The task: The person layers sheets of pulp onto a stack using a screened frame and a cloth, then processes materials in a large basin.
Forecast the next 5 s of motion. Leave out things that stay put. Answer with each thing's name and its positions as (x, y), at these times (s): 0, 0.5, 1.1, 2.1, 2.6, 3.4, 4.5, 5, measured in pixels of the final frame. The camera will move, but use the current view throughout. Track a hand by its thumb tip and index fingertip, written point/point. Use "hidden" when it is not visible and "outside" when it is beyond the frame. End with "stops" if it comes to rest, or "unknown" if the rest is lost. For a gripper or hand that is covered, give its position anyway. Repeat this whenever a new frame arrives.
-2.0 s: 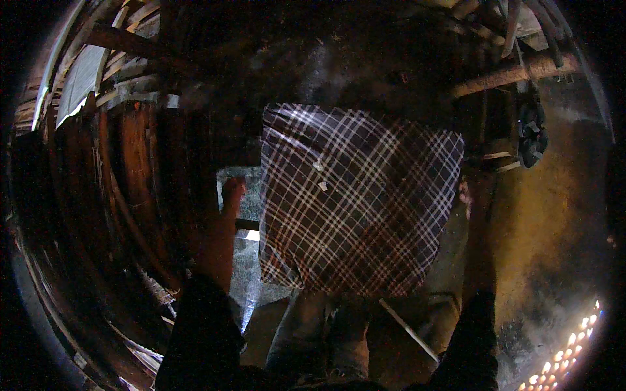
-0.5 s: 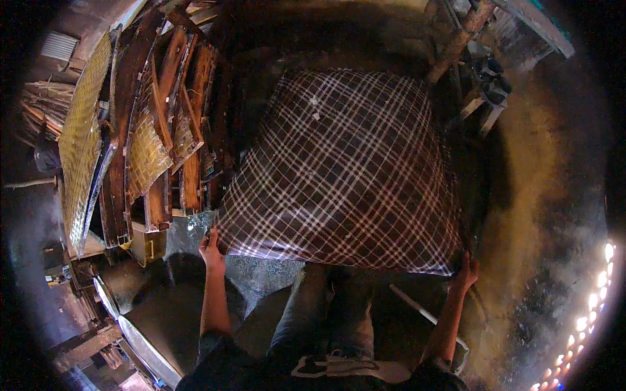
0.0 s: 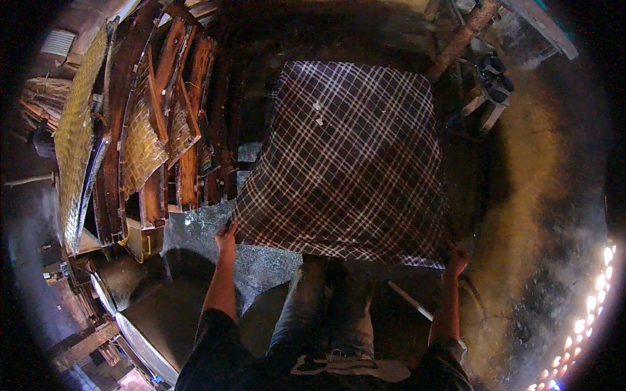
dark plaid cloth: (352, 164) (263, 379) stops
metal scoop with wooden handle: hidden hidden outside outside outside (262, 371) outside (259, 364)
left hand: (234, 222)/(234, 224) (295, 234)/(292, 230) (312, 261)/(313, 260) (305, 342)/(305, 340) outside/(300, 390) outside/(304, 390) outside outside
right hand: (453, 246)/(454, 249) (387, 246)/(390, 243) outside outside (223, 386)/(221, 384) (246, 362)/(244, 361) (211, 381)/(209, 379) (233, 360)/(231, 360)

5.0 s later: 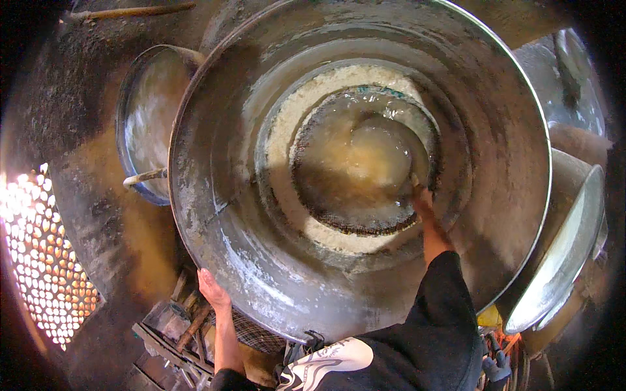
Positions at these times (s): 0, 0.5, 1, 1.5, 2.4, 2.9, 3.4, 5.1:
metal scoop with wooden handle: (383, 156) (351, 188) (454, 307) (455, 231) (366, 171) (429, 211) hidden (388, 192)
left hand: (206, 269)/(206, 263) (208, 263)/(214, 261) (215, 245)/(221, 242) (210, 252)/(216, 248) (208, 268)/(211, 265) (208, 250)/(213, 243) (210, 243)/(210, 232) (209, 252)/(214, 248)
right hand: (412, 192)/(418, 188) (345, 247)/(348, 247) (392, 344)/(392, 345) (414, 292)/(416, 292) (370, 220)/(372, 222) (398, 287)/(400, 288) (551, 329)/(547, 331) (363, 269)/(366, 270)

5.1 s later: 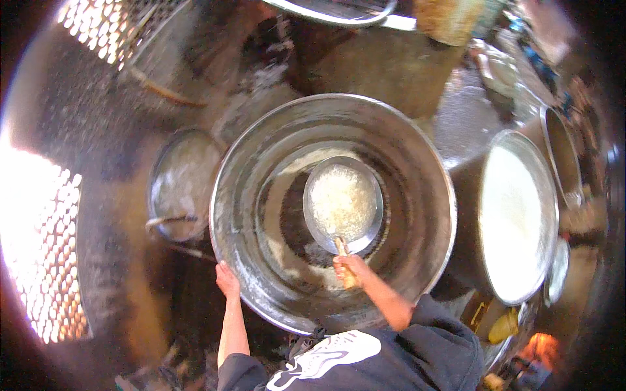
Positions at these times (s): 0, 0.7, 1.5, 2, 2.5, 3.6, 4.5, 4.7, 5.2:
metal scoop with wooden handle: (342, 205) (540, 180) (365, 180) (322, 221) (417, 187) (354, 208) (307, 214) (350, 190) (505, 184)
right hand: (339, 259)/(341, 261) (486, 205)/(484, 207) (394, 205)/(393, 188) (324, 256)/(324, 257) (406, 242)/(409, 246) (368, 241)/(373, 235) (306, 258)/(307, 258) (351, 248)/(353, 249) (434, 238)/(434, 243)

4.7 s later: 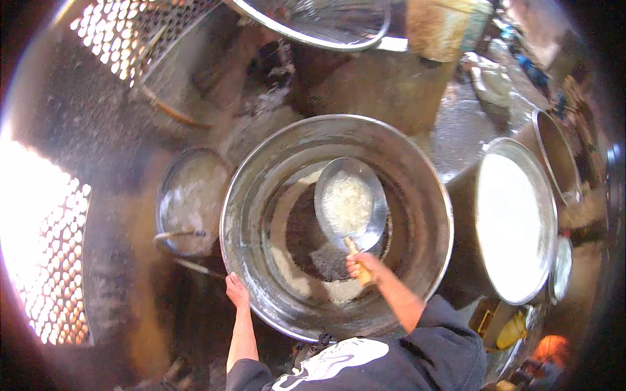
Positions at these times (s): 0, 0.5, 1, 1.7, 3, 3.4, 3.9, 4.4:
metal scoop with wooden handle: (350, 203) (488, 181) (208, 268) (239, 301) (233, 292) stops
round woven bamboo sieve: (323, 235) (323, 235) (323, 235) (323, 235) (345, 243) (339, 224) (346, 218) (244, 156)
left hand: (235, 273)/(236, 276) (234, 268)/(236, 268) (230, 348)/(231, 344) (224, 345)/(223, 340) (251, 301)/(228, 302) (250, 297)/(226, 293) (239, 332)/(237, 327) (225, 367)/(224, 363)
right hand: (352, 258)/(355, 259) (429, 238)/(429, 243) (259, 268)/(260, 254) (235, 282)/(233, 277) (372, 286)/(372, 289) (372, 252)/(377, 252) (377, 217)/(377, 216) (298, 270)/(314, 241)

